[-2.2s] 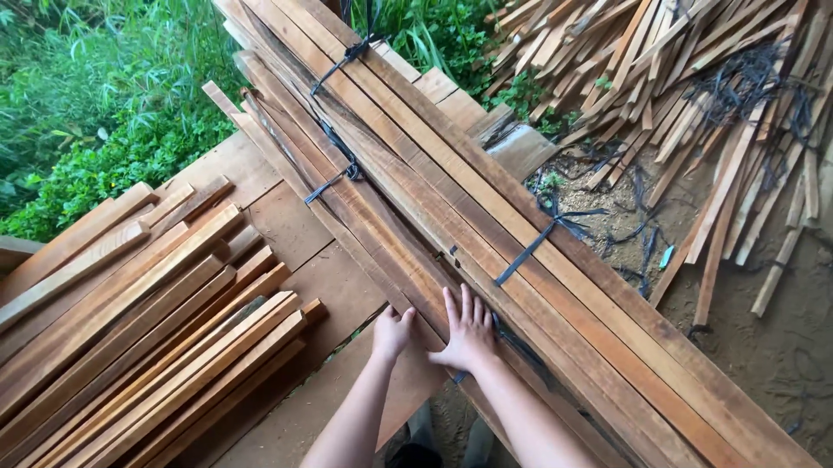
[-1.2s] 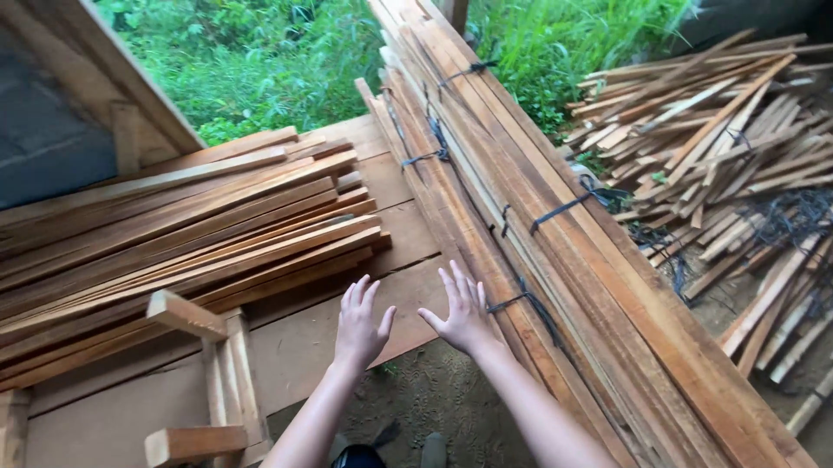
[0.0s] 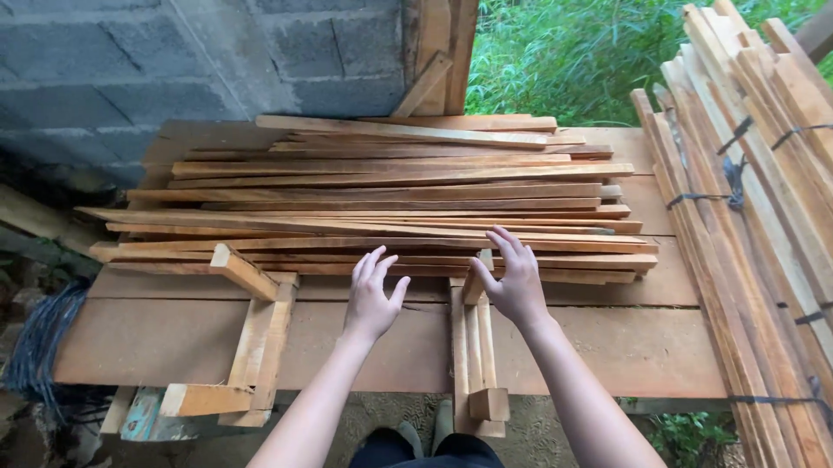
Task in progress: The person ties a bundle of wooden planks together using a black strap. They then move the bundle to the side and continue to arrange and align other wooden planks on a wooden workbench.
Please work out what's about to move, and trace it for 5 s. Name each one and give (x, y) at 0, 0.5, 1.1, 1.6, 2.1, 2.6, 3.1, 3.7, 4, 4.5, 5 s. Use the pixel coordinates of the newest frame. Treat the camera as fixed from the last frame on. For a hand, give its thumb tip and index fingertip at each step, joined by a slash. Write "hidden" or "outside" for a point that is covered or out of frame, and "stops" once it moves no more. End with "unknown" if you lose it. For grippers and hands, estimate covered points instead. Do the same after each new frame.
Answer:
long brown wooden slat with saw marks: (401, 166) (401, 166) (401, 166) (401, 166) (401, 166) (401, 166) (401, 166) (401, 166) (401, 166) (401, 166) (395, 191)
left hand: (408, 280)/(397, 258) (362, 260)/(354, 240) (338, 260)/(333, 242) (345, 261)/(340, 245) (348, 253)/(338, 220) (347, 262)/(338, 218) (348, 265)/(339, 220) (348, 262)/(339, 219) (364, 239)/(341, 214) (360, 189)/(354, 167) (342, 198)/(344, 178)
right hand: (471, 260)/(485, 231) (425, 251)/(436, 228) (398, 265)/(408, 245) (395, 251)/(406, 237) (403, 249)/(414, 216) (401, 255)/(413, 216) (399, 255)/(412, 215) (399, 254)/(412, 214) (390, 230)/(411, 214) (413, 181)/(423, 161) (424, 193)/(428, 173)

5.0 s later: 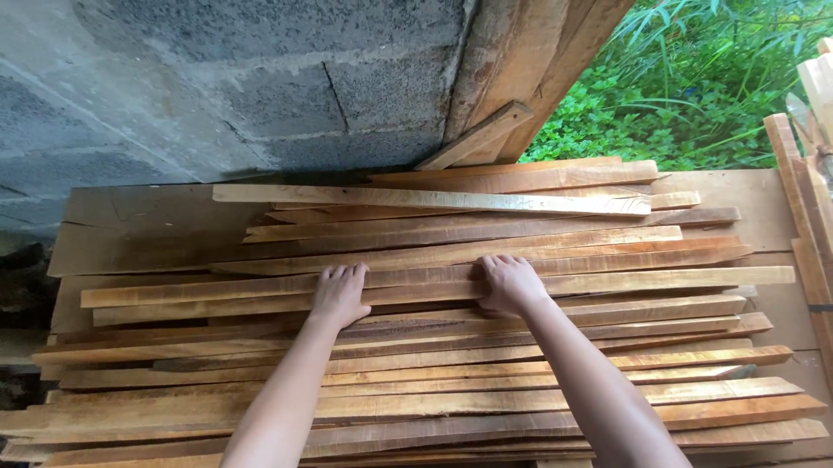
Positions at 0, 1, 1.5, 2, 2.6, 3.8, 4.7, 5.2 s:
long brown wooden slat with saw marks: (433, 278) outside outside outside outside outside outside outside
left hand: (364, 307)/(362, 273) outside outside outside/(380, 467) outside outside outside outside
right hand: (485, 303)/(484, 264) outside outside outside outside outside outside outside

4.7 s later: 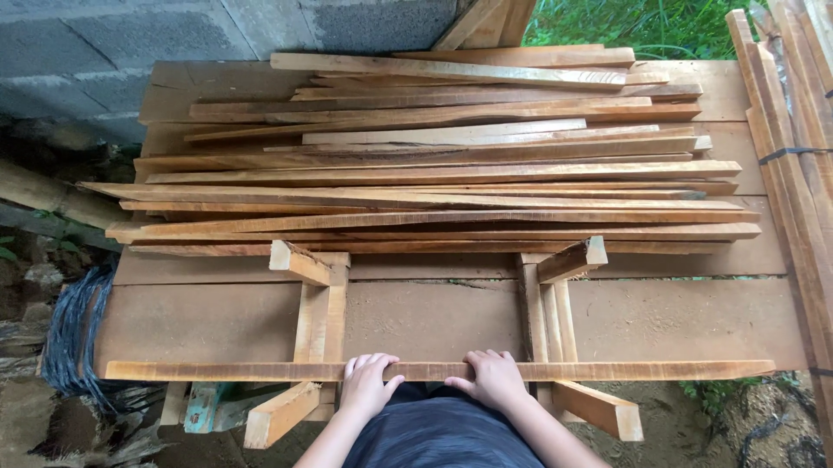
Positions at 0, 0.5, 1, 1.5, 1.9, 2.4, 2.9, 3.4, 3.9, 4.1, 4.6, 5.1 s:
bowed wooden slat with dark middle: (446, 216) (446, 216) (446, 216) (446, 216) (446, 216) (446, 216) (438, 222) (439, 209) (449, 302) (437, 312) (434, 291) (435, 292)
left hand: (400, 377)/(395, 363) (411, 373)/(399, 355) (408, 380)/(404, 366) (407, 376)/(403, 367) (403, 390)/(400, 364) (414, 381)/(401, 365) (392, 246)/(388, 220) (383, 224)/(380, 208) (420, 321)/(412, 286) (414, 327)/(405, 304) (406, 303)/(405, 286) (410, 308)/(399, 281)
right hand: (444, 383)/(470, 370) (442, 375)/(465, 363) (443, 382)/(465, 365) (442, 383)/(466, 365) (442, 389)/(465, 365) (439, 371)/(460, 364) (465, 241)/(474, 215) (484, 223)/(494, 203) (484, 317)/(497, 287) (469, 324)/(474, 300) (458, 303)/(456, 283) (451, 304)/(458, 286)

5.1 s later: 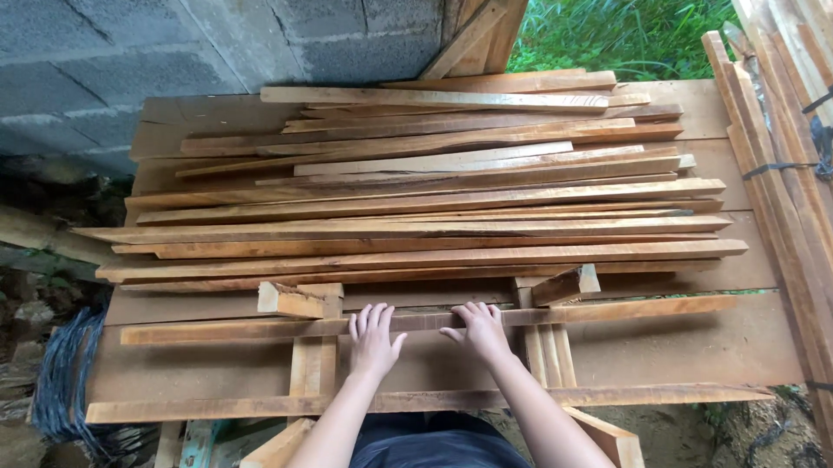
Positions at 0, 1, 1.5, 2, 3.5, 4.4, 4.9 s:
long brown wooden slat with saw marks: (432, 402) (438, 410) (436, 408) (436, 415) (433, 406) (443, 415) (440, 410)
bowed wooden slat with dark middle: (429, 321) (436, 366) (439, 381) (443, 368) (440, 375) (438, 397) (434, 396)
left hand: (405, 337)/(393, 310) (417, 418)/(414, 391) (414, 413)/(413, 394) (426, 421)/(414, 397) (428, 409)/(421, 378) (406, 418)/(402, 397) (418, 410)/(399, 402)
right hand: (446, 333)/(453, 313) (439, 375)/(445, 356) (444, 387)/(451, 373) (438, 381)/(454, 362) (441, 387)/(463, 375) (441, 423)/(459, 404) (424, 412)/(457, 410)

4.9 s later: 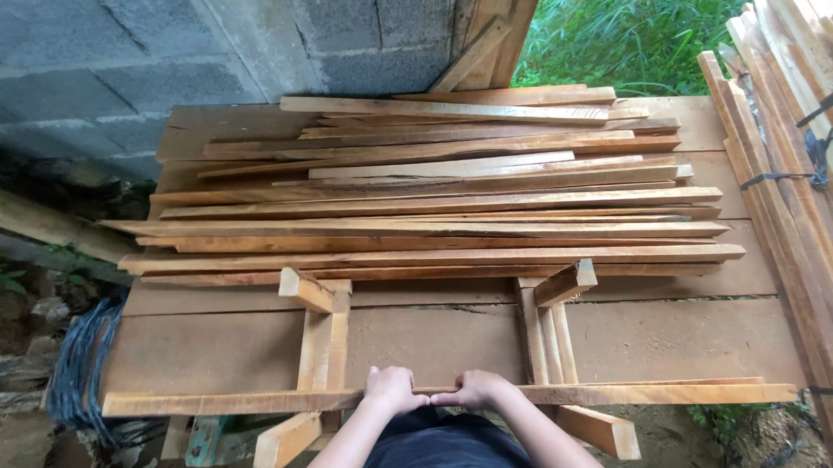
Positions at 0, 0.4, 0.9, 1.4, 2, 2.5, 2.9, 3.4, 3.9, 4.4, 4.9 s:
bowed wooden slat with dark middle: (440, 390) (441, 388) (441, 388) (441, 388) (441, 388) (441, 388) (441, 388) (441, 388) (441, 388) (440, 364) (439, 340)
long pale orange wooden slat: (433, 257) (433, 257) (423, 259) (427, 265) (442, 239) (438, 324) (436, 315) (437, 330) (439, 344) (445, 375) (443, 380)
left hand: (425, 401)/(406, 394) (424, 340)/(419, 338) (390, 278)/(394, 255) (390, 275)/(392, 252) (398, 263)/(402, 232) (424, 333)/(420, 315) (418, 322)/(418, 306) (454, 396)/(442, 380) (445, 407)/(442, 389) (435, 410)/(440, 383) (438, 390)/(438, 375)
right hand: (431, 402)/(462, 403) (436, 313)/(443, 312) (451, 276)/(458, 246) (453, 275)/(458, 256) (495, 254)/(491, 219) (461, 331)/(466, 308) (451, 319)/(457, 303) (448, 337)/(455, 320) (434, 354)/(448, 333) (445, 372)/(452, 367) (447, 371)/(464, 360)

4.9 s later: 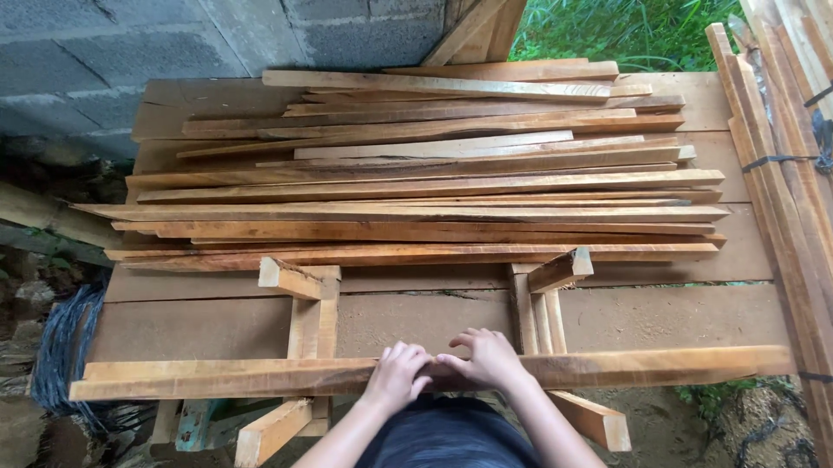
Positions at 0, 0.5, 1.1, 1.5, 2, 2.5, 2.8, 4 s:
bowed wooden slat with dark middle: (431, 325) (430, 302) stops
left hand: (429, 376)/(429, 361) (415, 314)/(416, 296) (416, 313)/(417, 296) (425, 381)/(409, 350) (430, 383)/(409, 338) (430, 380)/(406, 342) (437, 382)/(402, 343) (422, 383)/(393, 345)
right hand: (437, 358)/(455, 346) (442, 310)/(445, 295) (441, 310)/(445, 290) (427, 354)/(451, 362) (425, 362)/(452, 355) (428, 368)/(448, 347) stops

